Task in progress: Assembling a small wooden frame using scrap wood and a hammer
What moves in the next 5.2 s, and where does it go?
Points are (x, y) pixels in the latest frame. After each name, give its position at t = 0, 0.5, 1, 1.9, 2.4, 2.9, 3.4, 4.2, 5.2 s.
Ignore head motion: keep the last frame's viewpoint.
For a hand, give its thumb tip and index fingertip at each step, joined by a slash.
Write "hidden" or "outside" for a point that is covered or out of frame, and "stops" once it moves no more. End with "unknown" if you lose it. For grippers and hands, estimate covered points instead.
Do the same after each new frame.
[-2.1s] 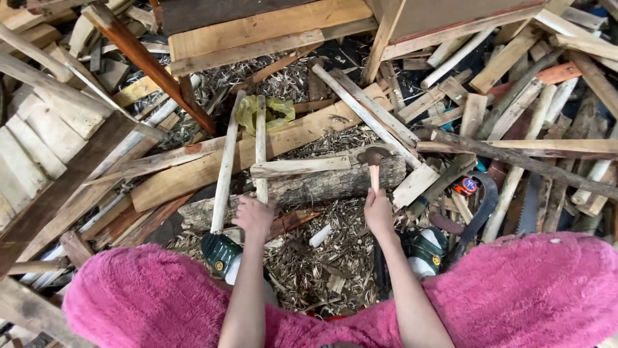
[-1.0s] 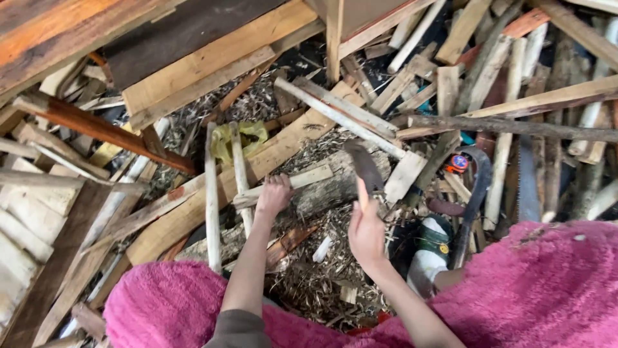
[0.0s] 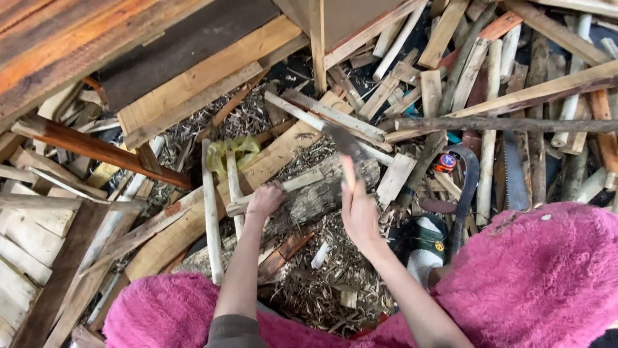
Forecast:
claw hammer with wooden handle and black grip: (351, 182) (346, 180) (350, 203) (351, 217) (348, 229) (346, 230) (342, 235) (360, 260) (360, 260)
pale wooden pole with a flat slat nailed across it: (238, 201) (235, 202) (237, 198) (241, 196) (229, 197) (231, 203) (228, 206) (245, 231) (258, 230)
left hand: (282, 199)/(272, 188) (277, 195)/(271, 197) (285, 190)/(276, 193) (286, 191)/(278, 193) (242, 189)/(235, 182) (219, 200)/(222, 212) (219, 201)/(222, 210) (240, 224)/(241, 226) (241, 229)/(251, 235)
right hand: (346, 184)/(348, 182) (338, 184)/(341, 195) (345, 211)/(346, 223) (342, 219)/(347, 229) (340, 208)/(340, 225) (339, 218)/(338, 235) (326, 234)/(329, 220) (302, 211)/(297, 219) (315, 203)/(306, 204)

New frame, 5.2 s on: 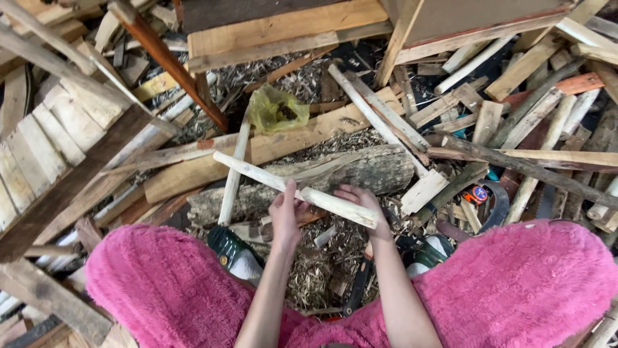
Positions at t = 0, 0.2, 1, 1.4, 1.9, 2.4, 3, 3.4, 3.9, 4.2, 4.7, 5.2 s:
pale wooden pole with a flat slat nailed across it: (295, 190) (295, 185) (309, 138) (302, 139) (281, 202) (291, 210) (223, 214) (209, 215) (235, 199) (279, 199) (299, 200) (324, 166)
left hand: (292, 179)/(291, 191) (291, 172)/(293, 187) (302, 112)/(301, 133) (300, 110)/(282, 108) (290, 201)/(292, 205) (293, 221)/(293, 220) (219, 199)/(241, 203) (215, 198)/(238, 204) (254, 204)/(221, 186) (273, 215)/(244, 177) (283, 206)/(282, 184) (329, 194)/(315, 169)
right hand: (352, 185)/(342, 184) (360, 193)/(357, 187) (349, 198)/(352, 172) (352, 204)/(347, 172) (353, 176)/(347, 177) (310, 168)/(314, 162) (337, 171)/(354, 146) (342, 180)/(342, 162) (349, 170)/(350, 165) (346, 192)/(344, 192) (357, 198)/(363, 198) (349, 195)/(354, 190)

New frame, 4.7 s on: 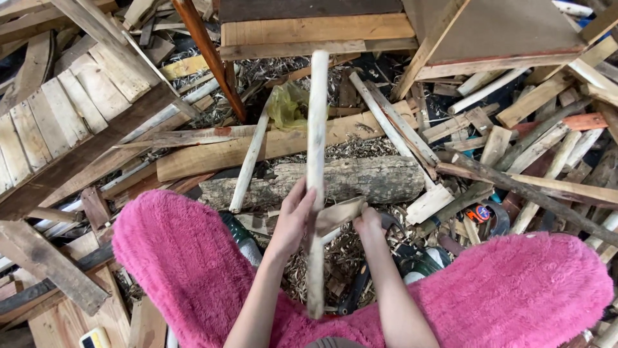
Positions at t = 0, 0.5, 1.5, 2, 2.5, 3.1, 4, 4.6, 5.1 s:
claw hammer with wooden handle and black grip: (364, 273) (364, 273) (370, 250) (387, 232) (372, 210) (341, 196) (349, 200) (366, 233) (358, 235)
pale wooden pole with a flat slat nailed across it: (316, 193) (348, 163) (341, 105) (344, 116) (345, 111) (346, 105) (334, 100) (322, 96) (278, 82)
left hand: (319, 189)/(316, 170) (366, 183)/(350, 159) (340, 115)/(331, 104) (353, 127)/(335, 109) (349, 127)/(332, 116) (350, 120)/(334, 97) (340, 113)/(323, 96) (323, 104)/(316, 98) (278, 82)/(280, 86)
right hand: (364, 202)/(370, 203) (362, 196)/(367, 192) (372, 239)/(382, 239) (388, 226)/(394, 233) (374, 204)/(378, 208) (343, 191)/(347, 203) (345, 194)/(348, 197) (358, 226)/(363, 239) (363, 191)/(361, 185)

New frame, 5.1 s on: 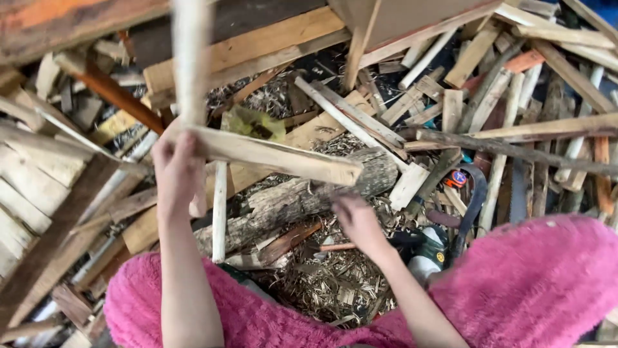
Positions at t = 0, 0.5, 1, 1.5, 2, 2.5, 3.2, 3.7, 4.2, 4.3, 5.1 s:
pale wooden pole with a flat slat nailed across it: (196, 130) (218, 146) (230, 180) (214, 190) (112, 220) (57, 265) (104, 235) (234, 205) (246, 202) stops
pale round wooden pole: (220, 198) (220, 198) (220, 198) (220, 198) (220, 198) (219, 182) (268, 166) (333, 146) (322, 167) (316, 170) (273, 183)
left hand: (196, 131)/(200, 135) (173, 170)/(201, 131) (212, 198)/(245, 181) (209, 203)/(238, 187) (102, 218)/(127, 211) (44, 266)/(63, 250) (91, 235)/(104, 220) (224, 195)/(237, 200) (233, 191)/(247, 199) (234, 190)/(247, 199) (280, 230)/(275, 232)
right hand: (333, 206)/(330, 200) (385, 203)/(395, 175) (355, 225)/(359, 219) (353, 226)/(357, 227) (343, 174)/(335, 177) (212, 233)/(219, 236) (302, 204)/(279, 228) (355, 178)/(337, 191) (340, 205)/(336, 216) (327, 216)/(327, 219) (301, 220)/(298, 216)

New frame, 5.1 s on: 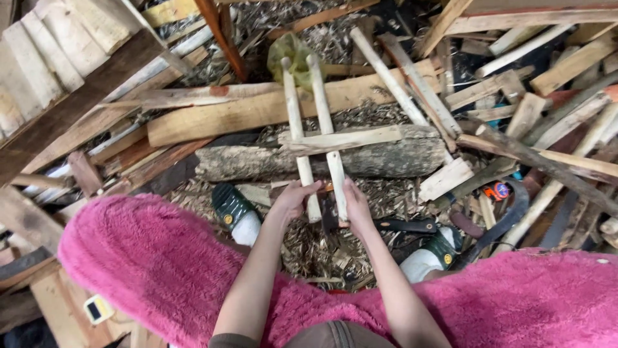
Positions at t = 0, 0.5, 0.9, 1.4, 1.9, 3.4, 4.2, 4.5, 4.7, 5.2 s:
pale wooden pole with a flat slat nailed across it: (298, 143) (301, 150) (303, 146) (308, 135) (312, 147) (307, 146) stops
pale round wooden pole: (327, 135) (314, 140) (317, 135) (342, 120) (324, 139) (321, 141) (319, 137) (320, 136) (317, 133) (318, 131)
left hand: (321, 183)/(313, 183) (324, 189)/(319, 186) (326, 192)/(320, 180) (335, 190)/(327, 169) (332, 190)/(327, 180) (325, 180)/(324, 183) stops
right hand: (346, 181)/(342, 176) (324, 192)/(328, 175) (328, 197)/(331, 174) (340, 189)/(348, 168) (334, 195)/(340, 172) (335, 193)/(337, 185) (330, 190)/(332, 182) stops

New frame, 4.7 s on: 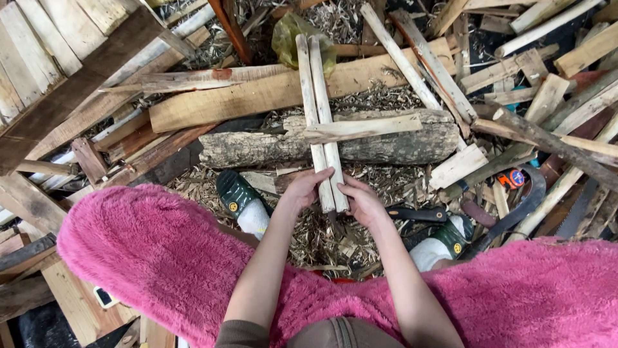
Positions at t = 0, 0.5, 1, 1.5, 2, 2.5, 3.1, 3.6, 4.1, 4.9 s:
pale wooden pole with a flat slat nailed across it: (314, 131) (314, 131) (312, 132) (306, 133) (294, 132) (281, 129) (278, 127) (276, 126) (283, 126) (289, 129)
pale round wooden pole: (326, 121) (327, 118) (325, 119) (328, 121) (340, 118) (361, 113) (366, 108) (366, 107) (373, 110) (382, 111)
left hand: (334, 170)/(331, 171) (334, 174)/(330, 174) (332, 174)/(328, 171) (322, 171)/(321, 170) (309, 170)/(313, 167) (294, 168)/(298, 165) (288, 165)/(293, 163) (287, 161)/(261, 160) (365, 125)/(346, 112) (362, 109)/(343, 130)
right hand: (337, 183)/(340, 172) (341, 180)/(344, 169) (339, 183)/(343, 169) (342, 182)/(345, 169) (353, 176)/(355, 164) (370, 169)/(371, 157) (378, 165)/(381, 154) (378, 164)/(380, 153) (381, 160)/(380, 153) (381, 159)/(387, 142)

